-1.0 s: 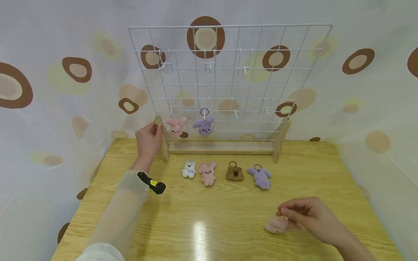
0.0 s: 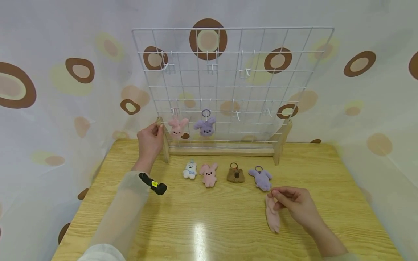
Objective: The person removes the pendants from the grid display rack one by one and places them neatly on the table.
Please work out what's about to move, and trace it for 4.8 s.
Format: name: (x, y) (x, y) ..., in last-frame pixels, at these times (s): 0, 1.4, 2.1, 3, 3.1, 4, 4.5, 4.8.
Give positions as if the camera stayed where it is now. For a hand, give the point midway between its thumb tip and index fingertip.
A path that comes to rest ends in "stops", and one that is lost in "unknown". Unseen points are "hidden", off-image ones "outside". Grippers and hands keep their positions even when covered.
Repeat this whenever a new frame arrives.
pink bunny plush keychain: (273, 214) (259, 211) stops
right hand: (274, 190) (260, 185) (244, 164) (225, 142) (223, 141) (213, 123) (212, 118) (211, 118)

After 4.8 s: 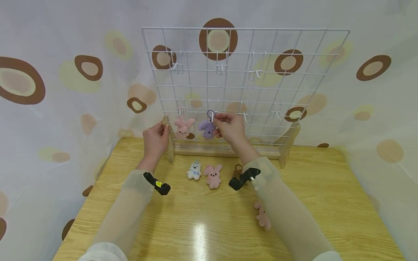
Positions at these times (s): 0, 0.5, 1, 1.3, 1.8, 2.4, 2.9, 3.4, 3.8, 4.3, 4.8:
purple bunny plush keychain: (208, 130) (209, 130) (210, 132) (211, 134) (212, 137) (213, 143) (218, 151) (228, 157) (234, 167) (240, 176) (246, 184)
right hand: (218, 119) (219, 117) (219, 118) (220, 120) (220, 122) (222, 127) (228, 134) (238, 141) (244, 152) (250, 163) (256, 171)

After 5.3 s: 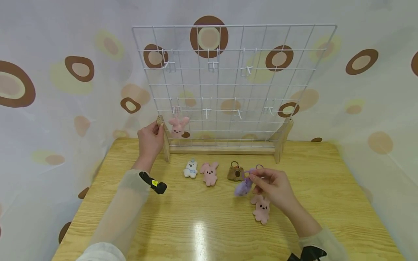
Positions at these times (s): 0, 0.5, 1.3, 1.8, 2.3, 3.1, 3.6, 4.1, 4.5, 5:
purple bunny plush keychain: (243, 188) (245, 197) (246, 215) (239, 210) stops
right hand: (253, 175) (256, 184) (256, 203) (250, 195) (247, 188) (241, 176) (232, 164) (220, 153) (212, 147) (204, 141)

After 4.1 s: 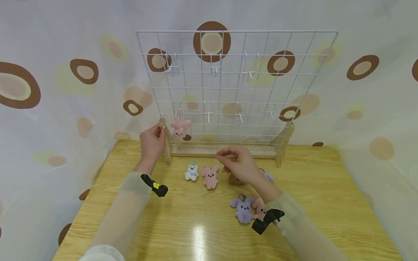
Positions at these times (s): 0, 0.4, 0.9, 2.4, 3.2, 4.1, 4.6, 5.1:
pink bunny plush keychain: (180, 130) (180, 130) (180, 130) (177, 131) (178, 133) (177, 133) (176, 137) (180, 145)
right hand: (222, 156) (214, 149) (205, 143) (184, 122) (183, 118) (182, 116) (182, 119) (185, 122)

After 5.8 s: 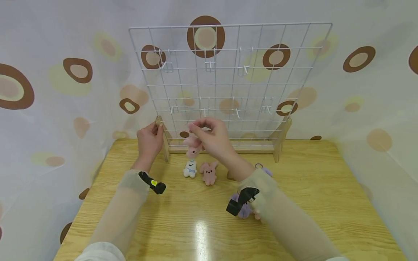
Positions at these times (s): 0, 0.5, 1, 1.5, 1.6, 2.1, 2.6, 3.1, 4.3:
pink bunny plush keychain: (193, 147) (205, 154) (213, 165) (218, 172) (218, 173) (220, 185) (217, 195) (216, 200) (213, 211)
right hand: (196, 127) (209, 135) (217, 148) (222, 157) (223, 159) (224, 171) (222, 181) (222, 187) (218, 199)

